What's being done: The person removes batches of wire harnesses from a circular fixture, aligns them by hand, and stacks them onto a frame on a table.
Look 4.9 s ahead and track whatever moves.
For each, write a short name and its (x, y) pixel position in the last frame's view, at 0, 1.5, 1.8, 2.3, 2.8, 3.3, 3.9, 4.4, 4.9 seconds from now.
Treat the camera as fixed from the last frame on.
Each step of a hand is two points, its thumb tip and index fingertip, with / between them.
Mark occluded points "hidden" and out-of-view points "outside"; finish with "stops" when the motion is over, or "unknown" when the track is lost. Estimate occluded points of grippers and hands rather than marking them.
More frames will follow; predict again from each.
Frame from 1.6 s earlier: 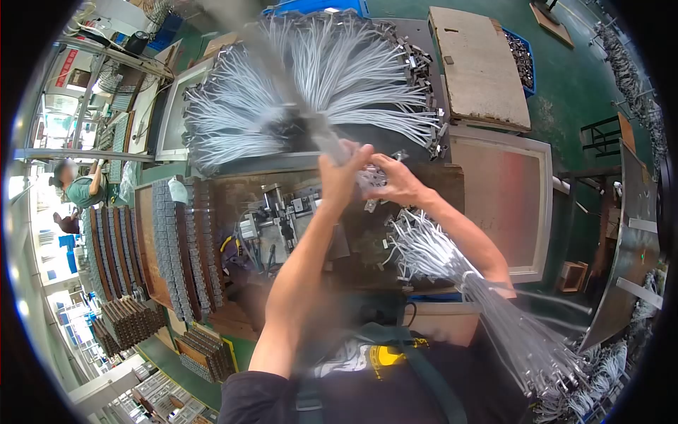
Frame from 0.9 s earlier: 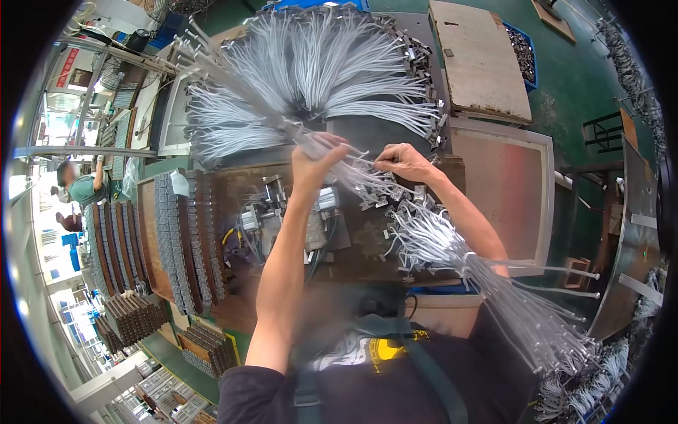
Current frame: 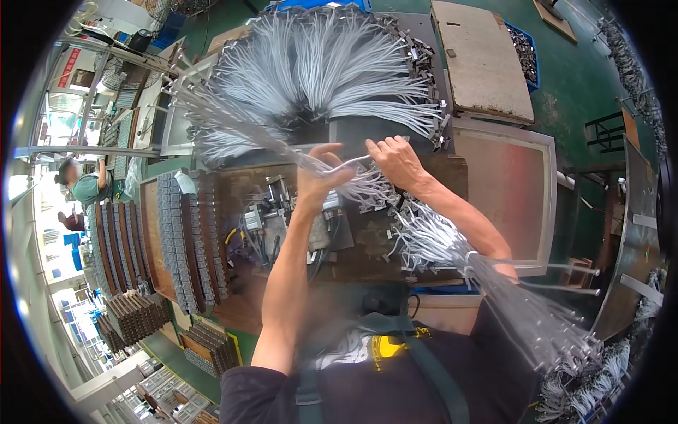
bundle of grey wire harnesses: (297, 157) (269, 128) (277, 150) (331, 139) (344, 101) (341, 68) (338, 75) hidden hidden
bundle of grey wire harnesses: (474, 265) (474, 265) (474, 265) (474, 265) (474, 265) (474, 265) (474, 265) (475, 181) (462, 212)
left hand: (352, 172)/(341, 152) (311, 118)/(314, 143) (308, 128)/(315, 143) (274, 149)/(268, 154) (301, 131)/(302, 124) (323, 119)/(318, 112) (322, 112)/(324, 109) (410, 162)/(418, 129) (426, 220)/(428, 202)
right hand: (379, 153)/(373, 141) (347, 184)/(349, 144) (347, 165)/(342, 147) (398, 127)/(391, 118) (377, 88)/(368, 74) (352, 38)/(345, 38) (355, 56)/(345, 53) (459, 163)/(450, 143) (441, 239)/(455, 216)

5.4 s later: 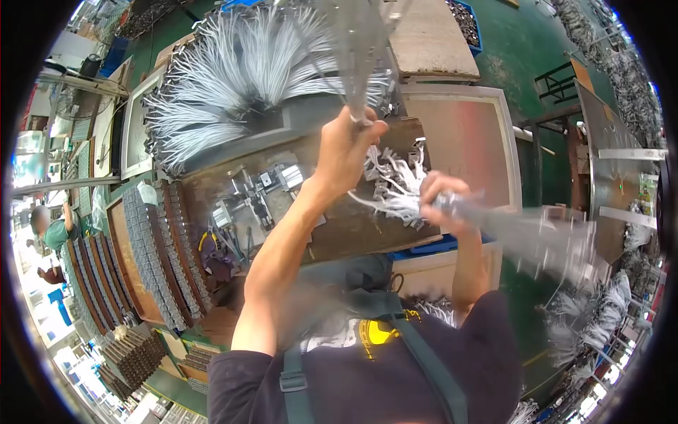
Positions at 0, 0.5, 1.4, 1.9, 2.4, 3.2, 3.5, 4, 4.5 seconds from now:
bundle of grey wire harnesses: (358, 101) (302, 106) (245, 136) (195, 156) (252, 111) (259, 66) (247, 62) (249, 57) hidden
bundle of grey wire harnesses: (453, 205) (442, 219) (442, 219) (442, 219) (442, 219) (442, 219) (442, 219) (442, 219) (340, 159)
left hand: (382, 124)/(373, 121) (327, 112)/(326, 116) (294, 131)/(287, 147) (227, 130)/(233, 149) (246, 143)/(227, 127) (254, 104)/(250, 103) (260, 109)/(254, 104) (271, 76)/(242, 81) (265, 106)/(288, 96)
right hand: (420, 216)/(424, 206) (366, 204)/(366, 194) (338, 172)/(319, 120) (305, 183)/(278, 133) (320, 87)/(311, 80) (254, 32)/(245, 35) (232, 31)/(228, 34) (247, 37)/(241, 38) (311, 89)/(309, 99)

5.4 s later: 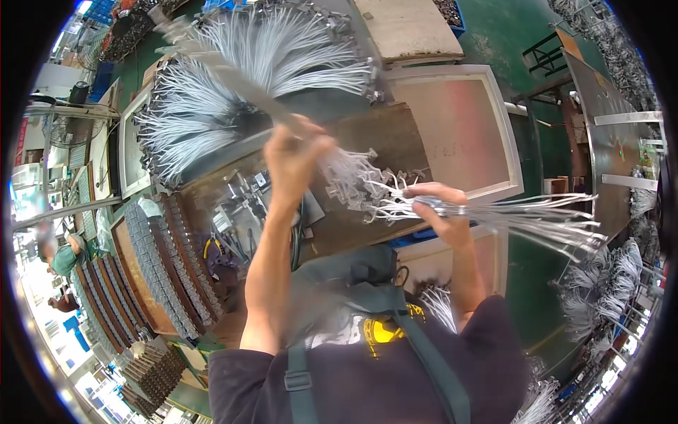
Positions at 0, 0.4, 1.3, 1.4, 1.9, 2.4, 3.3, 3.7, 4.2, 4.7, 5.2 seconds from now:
bundle of grey wire harnesses: (284, 119) (305, 117) (315, 94) (314, 99) (293, 95) (225, 110) (253, 115) (234, 80) (212, 81) hidden hidden
bundle of grey wire harnesses: (450, 209) (441, 206) (406, 249) (409, 229) (392, 233) (392, 233) (392, 233) (392, 233) (392, 233) (271, 145) (280, 142)
left hand: (330, 141)/(316, 132) (347, 126)/(343, 139) (345, 98)/(338, 110) (344, 106)/(341, 113) (320, 103)/(321, 108) (251, 98)/(253, 117) (221, 131)/(217, 146) (226, 112)/(222, 112) (243, 112)/(235, 108) (236, 102)/(232, 110) (251, 122)/(273, 120)
right hand: (416, 206)/(411, 186) (391, 213)/(386, 199) (360, 189)/(365, 177) (358, 185)/(362, 175) (357, 169)/(368, 141) (281, 147)/(284, 136) (298, 81)/(289, 77) (249, 48)/(237, 49) (194, 68)/(192, 70) (243, 115)/(250, 113) (313, 201)/(327, 145)

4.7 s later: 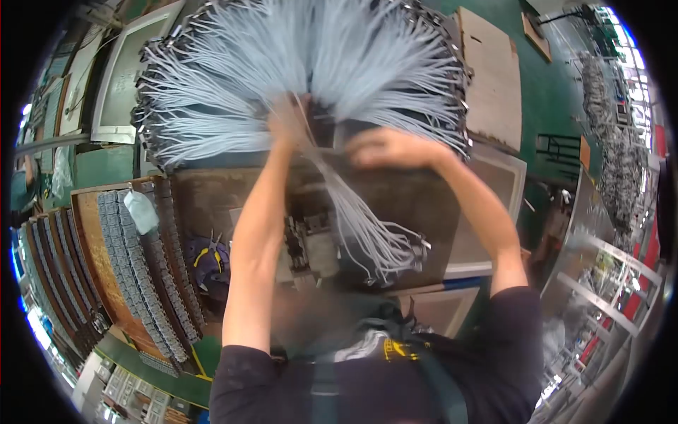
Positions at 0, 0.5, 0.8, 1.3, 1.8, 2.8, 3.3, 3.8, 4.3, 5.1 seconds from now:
bundle of grey wire harnesses: (328, 175) (355, 191) (367, 203) (400, 216) (373, 208) (357, 191) (406, 246) (341, 190) (343, 199) (323, 171)
left hand: (305, 99)/(293, 103) (401, 223)/(408, 213) (455, 267)/(443, 278) (447, 248)/(435, 248) (467, 263)/(452, 274) (477, 253)/(461, 268) (486, 266)/(464, 284) (479, 255)/(461, 277) (450, 235)/(436, 257) (472, 250)/(461, 265)
right hand: (360, 170)/(347, 150) (376, 274)/(412, 226) (391, 284)/(433, 255) (428, 251)/(439, 234) (426, 251)/(442, 228) (434, 257)/(445, 247) (407, 260)/(395, 252) (416, 269)/(411, 263) (438, 255)/(429, 266) (409, 239)/(402, 246)

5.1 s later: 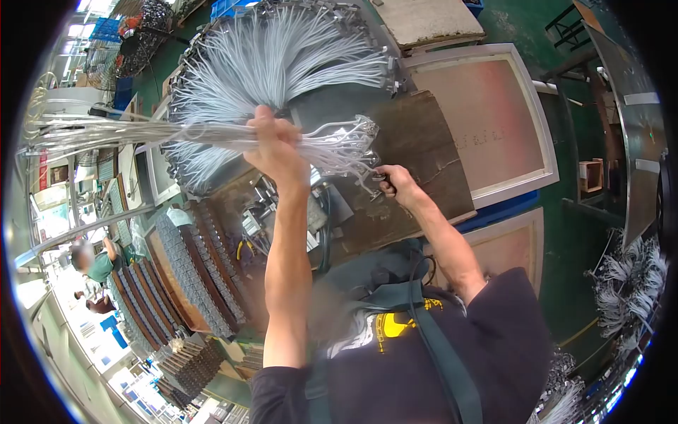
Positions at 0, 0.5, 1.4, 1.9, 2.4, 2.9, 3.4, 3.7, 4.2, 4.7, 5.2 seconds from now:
bundle of grey wire harnesses: (233, 136) (329, 112) (279, 122) (265, 106) (268, 111) (199, 125) hidden hidden hidden hidden hidden
left hand: (257, 110)/(277, 127) (368, 125)/(356, 123) (324, 154)/(305, 142) (233, 105)/(242, 126) (249, 138)/(242, 127) (234, 141)/(220, 141) (228, 116)/(217, 104) (228, 120)/(221, 109) (296, 178)/(289, 160) (458, 339)/(470, 328) (501, 373)/(510, 362)
right hand: (378, 165)/(375, 175) (368, 180)/(386, 133) (351, 138)/(355, 128) (316, 103)/(321, 93) (291, 96)/(287, 91) (180, 119)/(178, 117) (256, 84)/(249, 78) (464, 234)/(466, 226) (419, 348)/(427, 352) (508, 385)/(529, 383) (510, 380)/(525, 376)

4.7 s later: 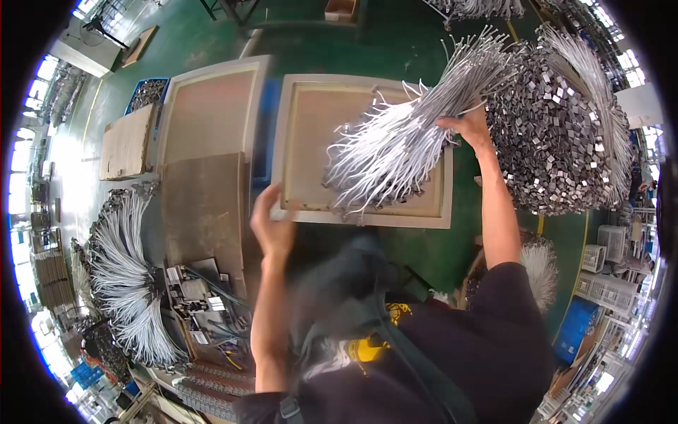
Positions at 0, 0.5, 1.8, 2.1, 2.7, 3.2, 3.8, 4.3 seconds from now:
bundle of grey wire harnesses: hidden hidden (226, 228) (222, 224) (211, 236) (159, 228) (145, 225) (128, 247)
left hand: (295, 199)/(280, 183) (413, 133)/(399, 118) (230, 186)/(247, 208) (228, 179)/(248, 201) (194, 206)/(215, 220) (137, 204)/(160, 209) (151, 222)/(155, 220) (131, 226)/(136, 233)
right hand: (434, 119)/(449, 82) (429, 116)/(428, 90) (310, 177)/(315, 181) (324, 192)/(324, 191) (305, 174)/(309, 174) (234, 246)/(214, 210) (186, 241)/(185, 235) (179, 243)/(157, 221)

